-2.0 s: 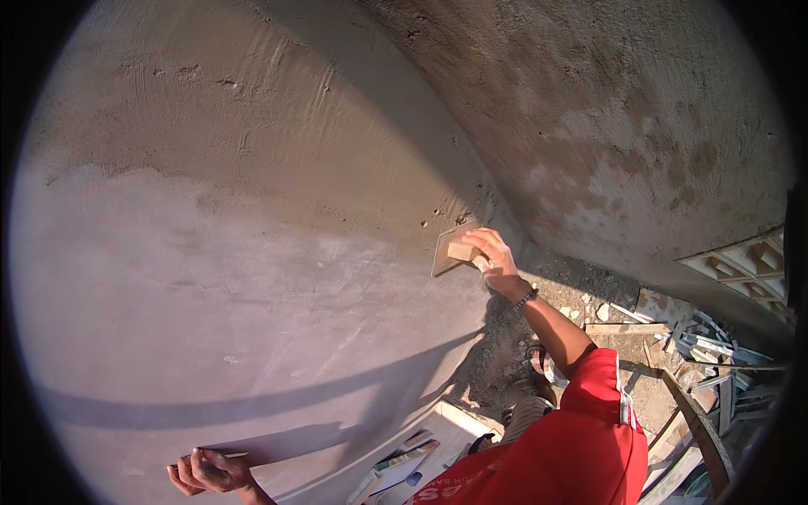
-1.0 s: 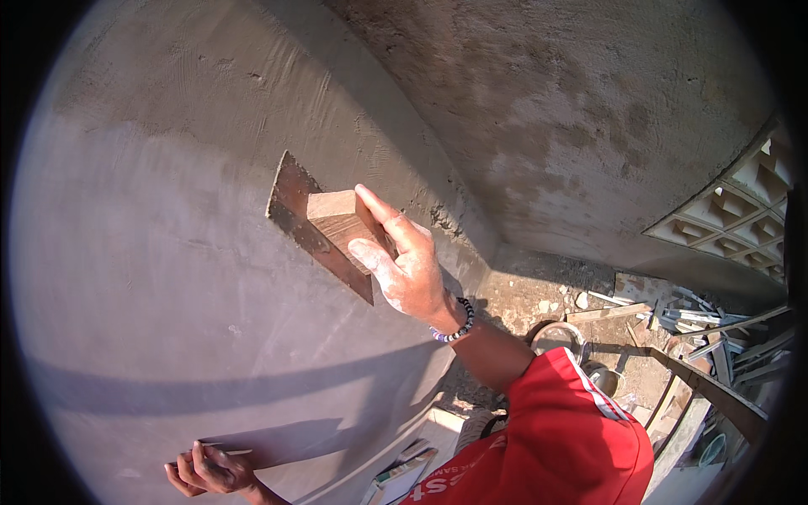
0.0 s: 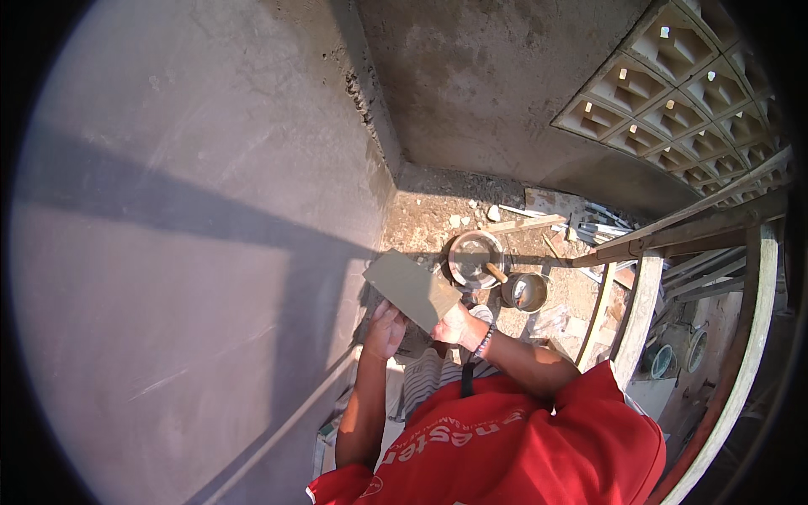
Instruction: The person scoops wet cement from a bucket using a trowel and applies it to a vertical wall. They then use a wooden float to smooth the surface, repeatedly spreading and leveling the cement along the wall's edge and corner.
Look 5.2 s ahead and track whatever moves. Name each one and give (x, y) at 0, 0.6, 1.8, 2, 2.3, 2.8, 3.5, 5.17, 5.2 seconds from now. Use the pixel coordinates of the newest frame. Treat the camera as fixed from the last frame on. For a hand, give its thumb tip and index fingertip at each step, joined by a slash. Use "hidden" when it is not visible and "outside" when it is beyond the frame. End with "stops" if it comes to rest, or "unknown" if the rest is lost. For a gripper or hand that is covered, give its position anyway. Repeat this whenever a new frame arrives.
wooden plastering float: (412, 289) (421, 309) (434, 292) (435, 293) (431, 289) (443, 265) (464, 217) (432, 211) (429, 210)
metal trowel with wooden handle: (489, 266) (488, 272) (488, 275) (478, 283) (477, 277) (487, 264) (495, 239) hidden hidden
left hand: (397, 304)/(401, 288) (409, 314)/(418, 307) (426, 296)/(433, 291) (428, 296)/(435, 293) (421, 290)/(430, 287) (434, 266)/(439, 260) (455, 223)/(468, 210) (402, 215)/(436, 203) (400, 213)/(436, 201)
right hand: (433, 283)/(417, 289) (497, 286)/(498, 281) (482, 282)/(484, 281) (476, 281)/(478, 281) (484, 286)/(482, 278) (491, 290)/(494, 275) (491, 279)/(501, 260) (463, 245)/(450, 232) (460, 245)/(447, 232)

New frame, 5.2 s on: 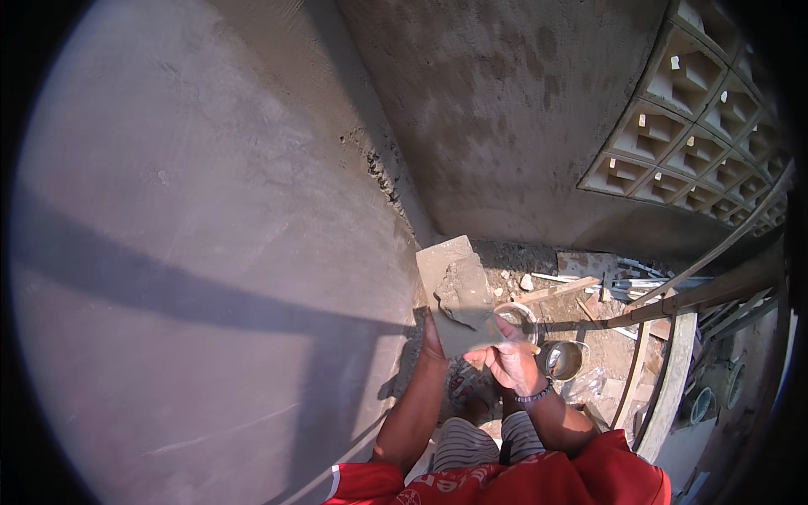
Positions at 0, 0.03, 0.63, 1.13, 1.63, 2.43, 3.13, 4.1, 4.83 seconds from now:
wooden plastering float: (458, 294) (456, 294) (444, 280) (425, 214) (406, 213) (344, 186) (410, 214) (376, 165) (355, 193)
left hand: (429, 299)/(464, 285) (427, 297)/(463, 283) (423, 280)/(446, 260) (174, 444)/(132, 431) (178, 360)/(144, 353) (180, 362)/(152, 356) (181, 360)/(156, 352) (183, 368)/(158, 364) (183, 354)/(155, 361)
right hand: (489, 331)/(476, 316) (486, 331)/(474, 316) (465, 298)/(445, 291) (430, 224)/(428, 214) (406, 217)/(416, 207) (354, 207)/(378, 183) (412, 213)/(411, 210) (392, 171)/(377, 163) (376, 198)/(375, 171)

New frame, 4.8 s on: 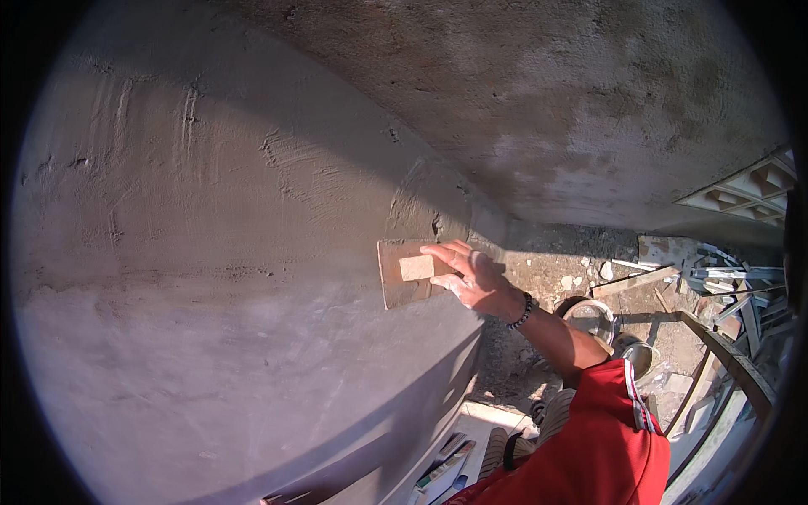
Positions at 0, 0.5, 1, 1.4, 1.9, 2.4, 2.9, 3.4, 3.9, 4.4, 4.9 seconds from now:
wooden plastering float: (413, 271) (483, 232) (466, 225) (436, 202) (321, 232) (379, 133) (362, 127) (447, 186) (494, 224) (437, 168) (400, 297)
left hand: (287, 502)/(265, 503) (288, 500)/(267, 502) (289, 501)/(268, 503) (295, 504)/(273, 501) (298, 502)/(274, 495) (298, 500)/(275, 493) (293, 499)/(274, 492) (285, 499)/(264, 500) (277, 485)/(254, 488) (282, 497)/(257, 502) (293, 488)/(275, 485)
right hand: (440, 272)/(433, 237) (490, 231)/(483, 224) (471, 220)/(468, 209) (442, 204)/(450, 182) (358, 235)/(343, 175) (397, 158)/(409, 116) (401, 148)/(404, 96) (461, 197)/(465, 164) (499, 233)/(504, 212) (452, 183)/(456, 146) (430, 294)/(413, 256)

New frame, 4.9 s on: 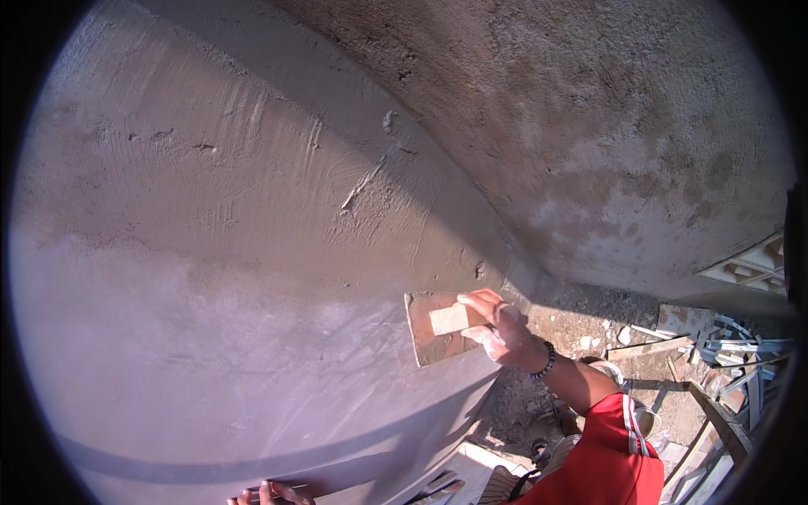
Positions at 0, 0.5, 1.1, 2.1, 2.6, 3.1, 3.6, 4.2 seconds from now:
wooden plastering float: (442, 324) (406, 319) (390, 241) (521, 308) (486, 273) (490, 327) (513, 282) (527, 320)
left hand: (281, 480)/(264, 472) (275, 478)/(269, 473) (279, 476)/(273, 471) (268, 488)/(253, 481) (275, 485)/(261, 478) (267, 479)/(253, 475) (258, 487)/(243, 484) (257, 482)/(240, 480)
right hand: (468, 327)/(462, 291) (440, 316)/(427, 277) (429, 256)/(414, 207) (521, 313)/(520, 301) (491, 275)/(497, 253) (506, 332)/(490, 317) (518, 297)/(519, 280) (531, 317)/(529, 309)

